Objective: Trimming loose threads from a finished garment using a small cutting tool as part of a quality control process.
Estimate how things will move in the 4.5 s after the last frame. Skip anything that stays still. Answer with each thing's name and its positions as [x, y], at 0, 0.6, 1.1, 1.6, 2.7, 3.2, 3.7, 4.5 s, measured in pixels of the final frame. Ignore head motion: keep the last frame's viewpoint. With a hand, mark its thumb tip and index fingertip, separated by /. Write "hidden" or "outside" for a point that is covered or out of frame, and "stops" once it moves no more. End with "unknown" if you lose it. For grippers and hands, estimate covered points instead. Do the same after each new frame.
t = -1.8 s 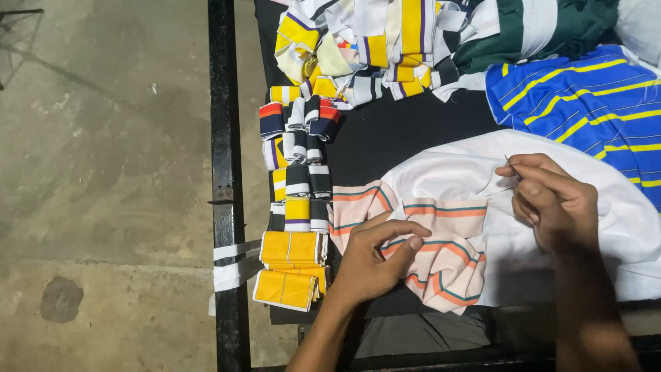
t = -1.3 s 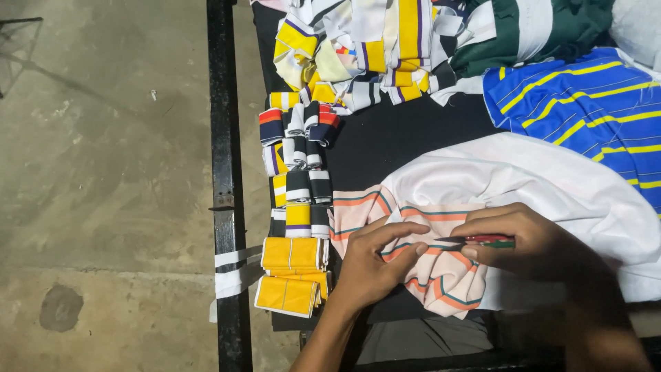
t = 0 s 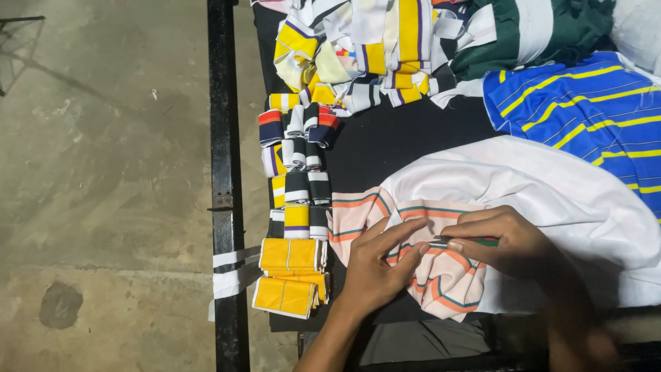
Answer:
right hand: [453, 246]/[441, 236] [448, 244]/[436, 236] [449, 244]/[439, 241] [445, 245]/[433, 236] [440, 245]/[431, 234] stops

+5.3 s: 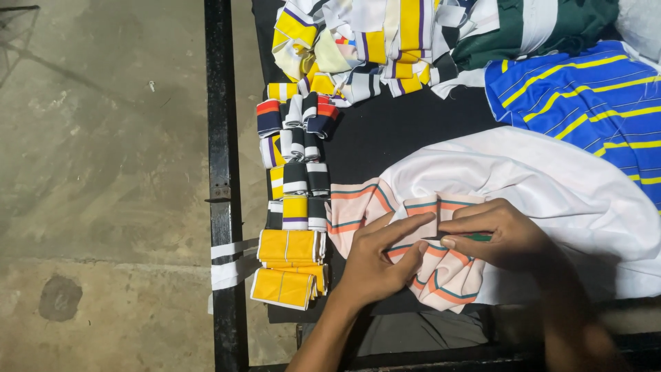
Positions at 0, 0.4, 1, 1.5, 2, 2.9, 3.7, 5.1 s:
right hand: [443, 242]/[433, 234] [443, 242]/[434, 238] [444, 244]/[439, 238] [443, 242]/[437, 236] [439, 244]/[433, 241] [438, 242]/[434, 239] [436, 245]/[433, 243] [434, 242]/[415, 235]

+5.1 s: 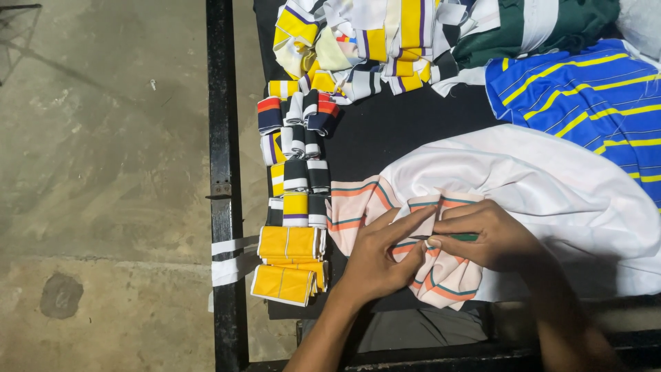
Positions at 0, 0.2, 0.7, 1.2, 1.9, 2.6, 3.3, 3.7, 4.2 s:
small thread snips: [452, 237] [452, 236] [452, 236] [453, 236] [471, 215] [525, 207] [487, 200] [487, 214] [469, 231]
left hand: [423, 246]/[435, 208] [424, 243]/[435, 205] [423, 245]/[435, 207] [426, 245]/[436, 204] [406, 252]/[438, 241] [403, 235]/[414, 229] [427, 247]/[430, 226] [427, 244]/[426, 216] [424, 241]/[426, 215]
right hand: [434, 239]/[415, 233] [435, 239]/[415, 231] [432, 239]/[414, 233] [436, 237]/[417, 233] [472, 224]/[444, 215] [530, 210]/[496, 208] [482, 204]/[464, 191] [471, 222]/[456, 210] [456, 243]/[444, 232]

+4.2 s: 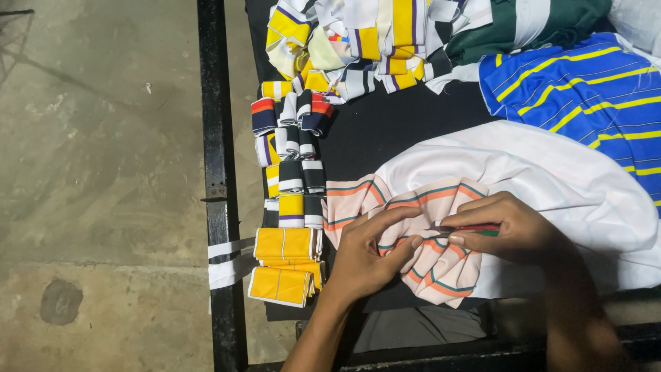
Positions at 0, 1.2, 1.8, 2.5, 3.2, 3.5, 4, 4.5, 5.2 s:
small thread snips: [465, 228] [456, 231] [458, 230] [449, 237] [451, 234] [456, 231] [458, 230] [458, 231] [452, 235]
left hand: [420, 239]/[421, 213] [423, 238]/[425, 210] [418, 237]/[422, 210] [421, 244]/[429, 214] [423, 240]/[432, 209] [412, 244]/[424, 213] [415, 233]/[420, 221] [417, 243]/[421, 223] [420, 247]/[426, 226]
right hand: [452, 240]/[440, 230] [439, 237]/[436, 233] [443, 238]/[434, 228] [430, 243]/[443, 245] [439, 236]/[417, 232] [446, 239]/[435, 232] [448, 238]/[438, 232] [446, 240]/[434, 231] [434, 243]/[424, 233]

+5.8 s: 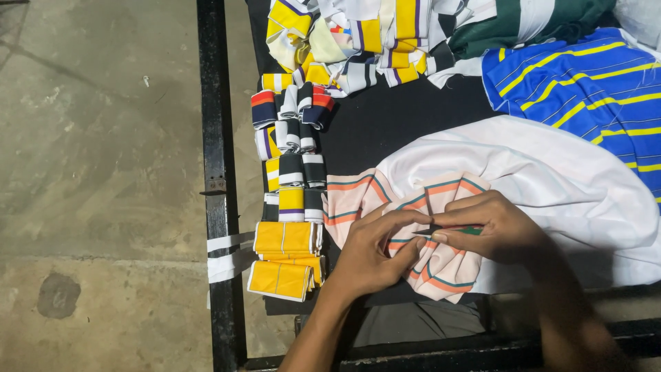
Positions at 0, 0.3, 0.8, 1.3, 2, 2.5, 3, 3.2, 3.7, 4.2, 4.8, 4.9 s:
small thread snips: [451, 230] [452, 230] [458, 228] [451, 230] [449, 231] [455, 230] [472, 219] [470, 216] [501, 209] [494, 212] [466, 203] [470, 203]
left hand: [422, 240]/[428, 218] [420, 239]/[426, 218] [421, 240]/[428, 217] [422, 243]/[431, 218] [422, 244]/[431, 219] [421, 245]/[433, 219] [408, 235]/[423, 206] [409, 241]/[419, 195] [413, 232]/[409, 203] [399, 221]/[386, 221] [422, 237]/[421, 221] [418, 232]/[418, 218]
right hand: [434, 237]/[425, 232] [436, 236]/[429, 230] [447, 234]/[435, 232] [434, 236]/[448, 245] [432, 235]/[453, 247] [437, 236]/[440, 241] [462, 230]/[446, 221] [467, 219]/[440, 207] [505, 216]/[473, 201] [495, 217]/[469, 204] [452, 208]/[439, 194] [457, 209]/[441, 195]

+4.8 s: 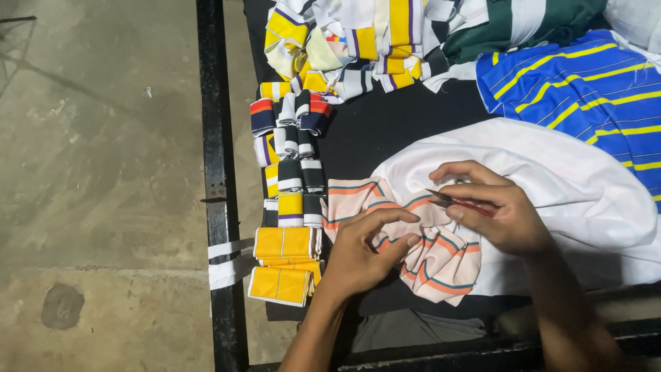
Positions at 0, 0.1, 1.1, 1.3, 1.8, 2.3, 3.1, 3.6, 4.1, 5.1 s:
small thread snips: [461, 204] [465, 204] [450, 231] [447, 229] [448, 227] [451, 230] [443, 232] [443, 232] [443, 230] [450, 227]
peach striped garment with white reverse side: [456, 210] [457, 210] [453, 200] stops
right hand: [447, 209]/[434, 195] [452, 209]/[436, 196] [435, 235]/[424, 227] [431, 235]/[427, 233] [434, 232]/[425, 226] [436, 237]/[424, 226] [431, 233]/[412, 227] [431, 233]/[412, 226] [431, 231]/[411, 225] [440, 233]/[432, 232]

